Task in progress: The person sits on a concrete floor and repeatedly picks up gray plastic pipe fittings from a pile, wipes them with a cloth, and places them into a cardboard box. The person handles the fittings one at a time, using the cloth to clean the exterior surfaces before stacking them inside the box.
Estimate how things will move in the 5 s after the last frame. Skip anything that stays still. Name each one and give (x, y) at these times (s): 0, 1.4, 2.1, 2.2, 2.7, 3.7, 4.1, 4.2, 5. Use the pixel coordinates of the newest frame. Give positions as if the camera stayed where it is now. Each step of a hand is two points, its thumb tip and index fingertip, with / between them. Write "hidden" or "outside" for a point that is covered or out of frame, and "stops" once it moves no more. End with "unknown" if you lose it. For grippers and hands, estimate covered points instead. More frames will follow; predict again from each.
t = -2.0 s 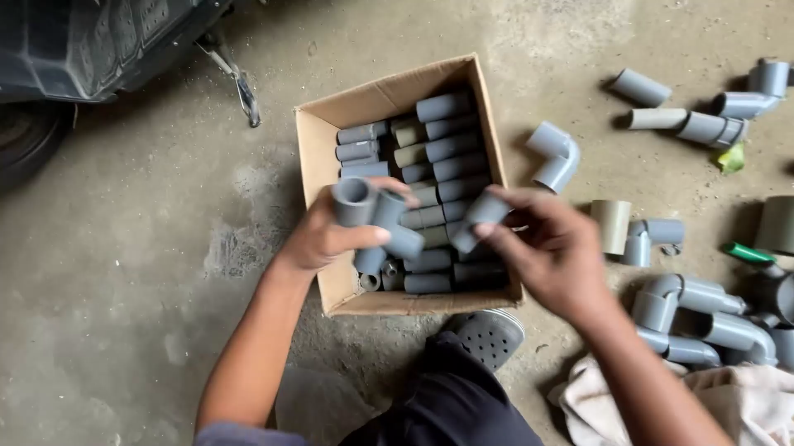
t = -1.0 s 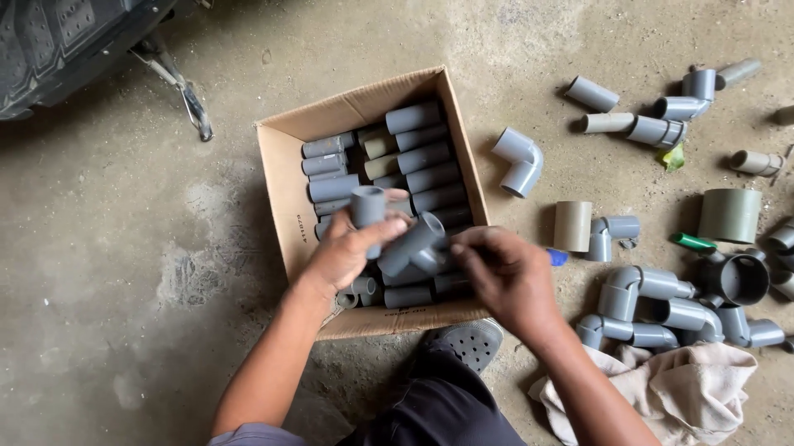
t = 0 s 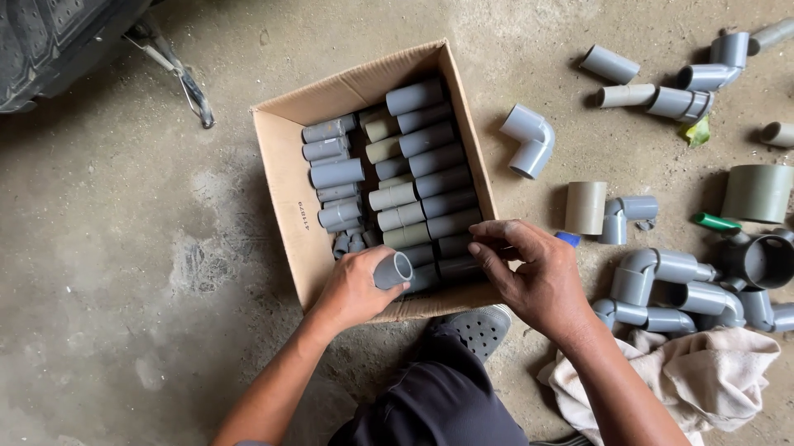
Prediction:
off-white cloth: (689, 382) (689, 382) outside outside outside outside (646, 443) (650, 433) (641, 423)
gray reducer coupling: (392, 270) (395, 179) (395, 179) (395, 179) (395, 179) (395, 179) (395, 179) (395, 179) hidden
small dark gray tee fitting: hidden hidden (724, 364) (724, 364) (724, 364) (696, 371) (667, 355) (700, 355) hidden
left hand: (404, 285)/(400, 262) (365, 177)/(369, 152) (688, 267)/(697, 240) (669, 297)/(682, 276) (654, 431)/(688, 422) (746, 413)/(716, 383) (718, 380)/(679, 373) (765, 362)/(725, 344) (681, 264)/(701, 260)
right hand: (475, 246)/(476, 236) outside outside outside outside (708, 439)/(712, 410) (706, 404)/(712, 404) outside/(649, 438) outside

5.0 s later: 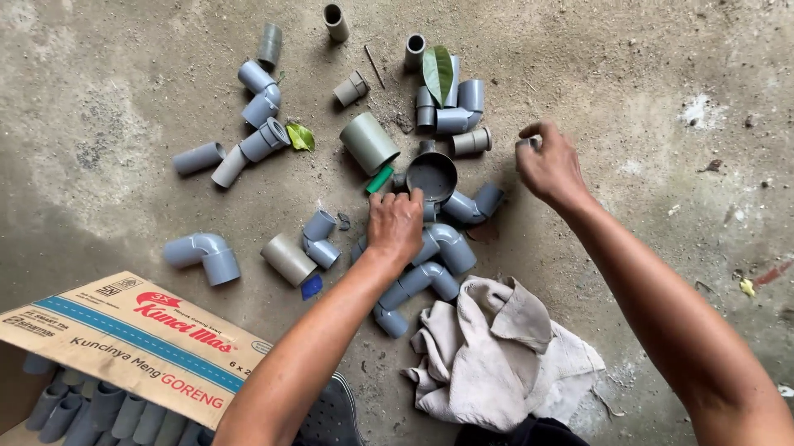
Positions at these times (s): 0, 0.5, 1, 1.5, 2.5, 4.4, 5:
long green leaf: (437, 74) (437, 74) (437, 74) (466, 41) (591, 67) stops
gray elbow fitting: (464, 113) (450, 115) (466, 129) stops
blue-gray straight pipe piece: (450, 81) (450, 81) (450, 81) (450, 81) (421, 52) (421, 137) (408, 256)
dark gray pipe piece: (414, 51) (414, 51) (414, 51) (414, 51) (407, 57) (398, 156) (402, 286)
olive-green pipe piece: (335, 22) (335, 22) (335, 22) (335, 22) hidden (338, 49) (380, 274)
small gray socket fitting: (403, 217) (403, 211) (357, 208) (330, 235) (336, 296) (346, 289) hidden
left hand: (408, 218)/(413, 204) (402, 231)/(395, 209) (380, 227)/(364, 205) (354, 252)/(333, 229) (348, 310)/(333, 284) (327, 42)/(333, 50) (373, 303)/(366, 271)
right hand: (513, 154)/(517, 138) (433, 94)/(435, 64) (468, 90)/(480, 76) (467, 59)/(472, 56) (410, 70)/(427, 62) (419, 165)/(420, 137) (432, 288)/(402, 267)

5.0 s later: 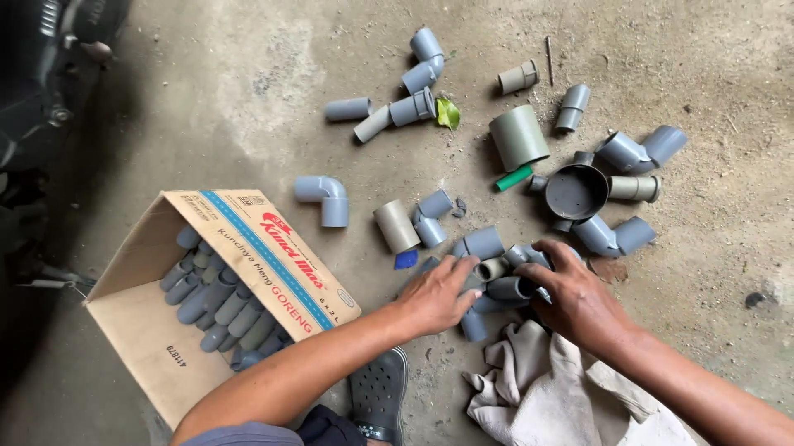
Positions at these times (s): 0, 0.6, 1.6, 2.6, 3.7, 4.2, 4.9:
off-white cloth: (564, 399) (564, 399) (580, 394) (581, 389) (594, 383) (599, 383) (597, 399)
gray stepped adapter: hidden (642, 284) (663, 290) stops
blue-gray straight pipe piece: (527, 260) (520, 276) (520, 276) (520, 276) (520, 276) (534, 263) (552, 306)
gray straight pipe piece: (347, 110) (343, 113) (449, 216) (547, 320) (499, 277) (503, 245) (504, 277)
pale gray narrow pipe: (372, 124) (385, 127) (433, 240) (527, 204) stops
left hand: (477, 294)/(477, 260) (391, 140)/(382, 116) (459, 232)/(451, 212) (533, 279)/(562, 296) (540, 295)/(515, 277) (509, 270)/(516, 252) (601, 298)/(595, 303)
right hand: (538, 303)/(516, 270) (623, 299)/(616, 264) (640, 366)/(638, 369) (633, 380)/(621, 344) (680, 368)/(650, 346) (668, 342)/(662, 301) (615, 351)/(599, 330)

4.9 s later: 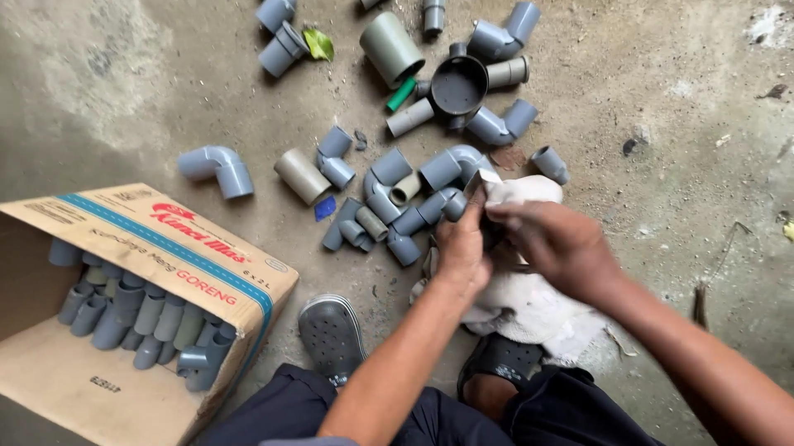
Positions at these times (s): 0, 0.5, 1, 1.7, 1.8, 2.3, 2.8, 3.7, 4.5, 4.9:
off-white cloth: (521, 279) (536, 266) (546, 285) (570, 260) (544, 263) (526, 270) (515, 275) (528, 260) (207, 357) (207, 357)
blue-gray straight pipe piece: (457, 206) (451, 220) (471, 225) (468, 223) (459, 225) (449, 212) (417, 233) (421, 194) (364, 181) (216, 294)
dark gray pipe piece: hidden hidden hidden hidden hidden hidden (453, 219) (457, 171) (397, 178) (284, 259)
olive-green pipe piece: (406, 188) (406, 186) (431, 186) (485, 186) (479, 174) (466, 203) (428, 226) (438, 175) (375, 165) (254, 247)
gray straight pipe piece: (413, 195) (420, 216) (447, 217) (464, 244) (449, 244) (433, 224) (395, 231) (415, 216) (335, 201) (145, 330)
left hand: (495, 183)/(494, 192) (437, 225)/(418, 206) (474, 211)/(479, 198) (454, 217)/(466, 210) (437, 215)/(453, 209) (444, 204)/(454, 197) (419, 229)/(421, 222) (408, 186)/(415, 180) (374, 162)/(369, 156) (255, 326)/(236, 277)
right hand: (510, 222)/(493, 208) (591, 232)/(583, 219) (480, 214)/(464, 178) (570, 158)/(583, 113) (488, 233)/(473, 193) (489, 219)/(496, 201) (473, 233)/(468, 213) (521, 184)/(520, 144) (406, 194)/(399, 155) (302, 272)/(272, 234)

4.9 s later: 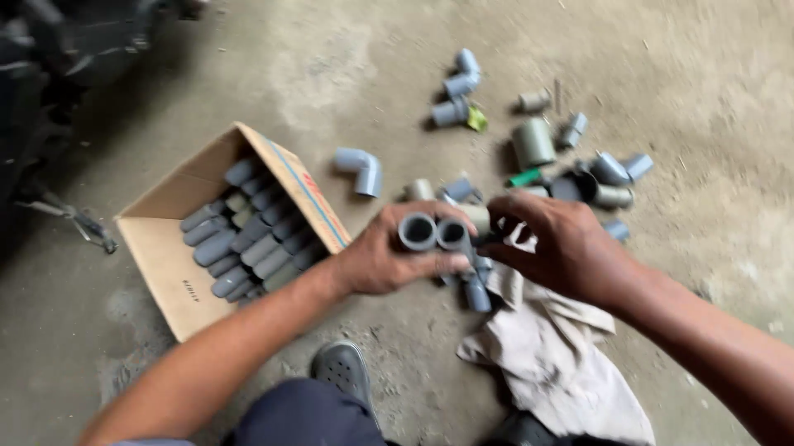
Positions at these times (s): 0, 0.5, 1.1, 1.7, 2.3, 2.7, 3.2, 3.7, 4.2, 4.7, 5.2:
blue-gray straight pipe piece: (453, 234) (201, 260) (221, 248) hidden hidden hidden hidden hidden hidden hidden hidden
dark gray pipe piece: (493, 235) (291, 253) (232, 264) (301, 250) stops
olive-green pipe piece: (473, 219) (197, 242) (207, 239) (188, 249) (172, 257) (173, 245) (175, 229) (154, 223) (209, 190) (272, 189) (252, 179)
gray straight pipe piece: (417, 232) (162, 277) (197, 262) (218, 254) (176, 251) (182, 231) (196, 264) (196, 264) hidden hidden hidden
left hand: (463, 268)/(472, 229) (216, 269)/(212, 252) (228, 256)/(225, 240) (239, 260)/(234, 239) (203, 258)/(194, 235) (181, 264)/(206, 250) (177, 235)/(189, 219) (152, 223)/(146, 212) (200, 191)/(199, 187) (273, 199)/(253, 177) (218, 177)/(221, 178)
right hand: (486, 252)/(486, 217) (295, 265)/(280, 234) (207, 280)/(200, 247) (304, 252)/(321, 250) (292, 254)/(281, 238) (283, 264)/(274, 250) (276, 261)/(265, 247) (280, 257)/(270, 247) stops

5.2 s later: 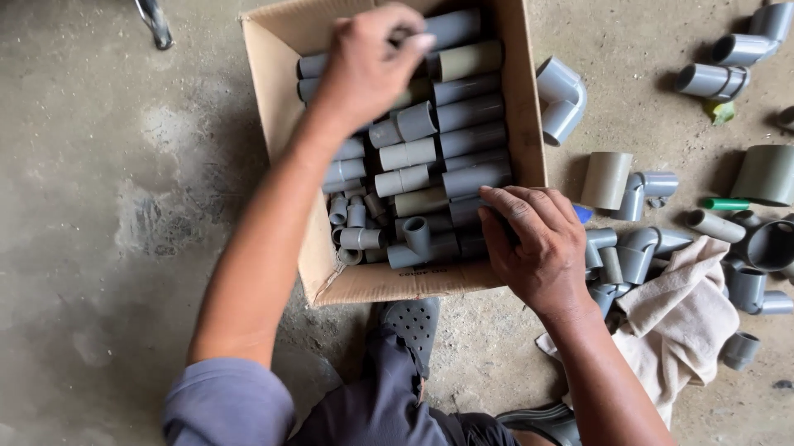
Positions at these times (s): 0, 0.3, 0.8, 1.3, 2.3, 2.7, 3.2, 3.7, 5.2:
blue-gray coupling: hidden hidden (346, 101) (357, 113) (360, 85) (370, 77) hidden hidden (348, 54)
left hand: (430, 35)/(428, 37) (335, 120)/(382, 112) (337, 122)/(329, 113) (325, 86)/(336, 103) (358, 88)/(345, 82) (329, 80)/(373, 49) (346, 76)/(364, 60) (352, 54)/(357, 51) (380, 169)/(373, 155)
right hand: (488, 204)/(485, 192) (488, 206)/(484, 193) (492, 204)/(487, 193) (497, 203)/(496, 191) (498, 205)/(497, 193) (498, 206)/(496, 193) (497, 208)/(496, 196) (493, 210)/(494, 196) (411, 279)/(411, 253)

